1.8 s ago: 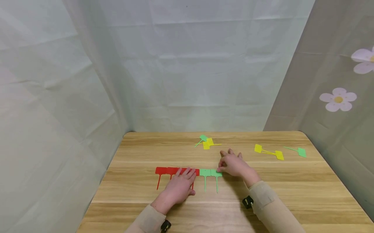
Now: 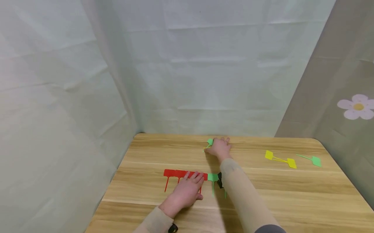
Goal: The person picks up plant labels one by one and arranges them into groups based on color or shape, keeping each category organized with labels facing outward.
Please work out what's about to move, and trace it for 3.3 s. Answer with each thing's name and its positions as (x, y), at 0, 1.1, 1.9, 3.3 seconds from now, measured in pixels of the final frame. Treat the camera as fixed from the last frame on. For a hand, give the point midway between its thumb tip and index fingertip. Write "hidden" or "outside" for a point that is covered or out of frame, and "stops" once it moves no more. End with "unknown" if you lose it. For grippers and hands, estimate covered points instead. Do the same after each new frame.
green plant label: (210, 142) (204, 144) (202, 143) (194, 145)
right hand: (203, 146) (202, 146) (194, 148) (190, 147)

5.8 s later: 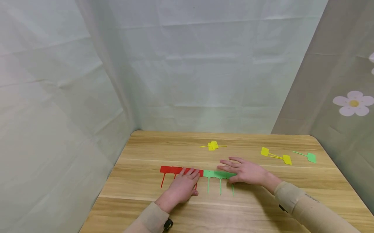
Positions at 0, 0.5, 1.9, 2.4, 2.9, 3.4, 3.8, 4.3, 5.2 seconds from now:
green plant label: (310, 157) (310, 157) (310, 157) (310, 157) (310, 157) (307, 156) (305, 155) stops
right hand: (225, 182) (225, 182) (232, 176) (273, 152) (306, 155) (303, 152) (307, 158) (308, 160) (309, 163)

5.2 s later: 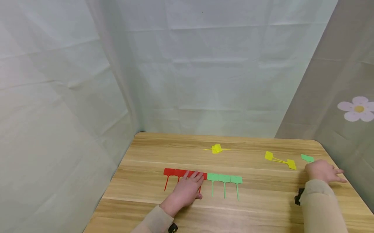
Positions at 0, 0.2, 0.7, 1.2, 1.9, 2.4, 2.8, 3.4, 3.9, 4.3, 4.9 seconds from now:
green plant label: (309, 159) (307, 159) (307, 160) (307, 156) (279, 172) (255, 181) (253, 182) (250, 182) stops
right hand: (314, 168) (314, 168) (312, 168) (305, 166) (282, 182) (257, 194) (253, 195) (248, 194) (245, 194) stops

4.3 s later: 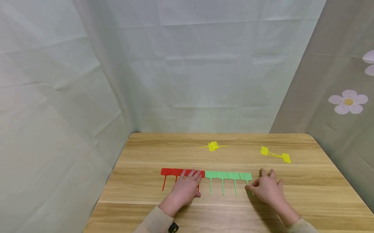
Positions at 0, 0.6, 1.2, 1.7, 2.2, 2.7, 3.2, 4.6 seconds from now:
right hand: (242, 190) (241, 190) (241, 190) (242, 191) (242, 190) (245, 183) (233, 168) (222, 159)

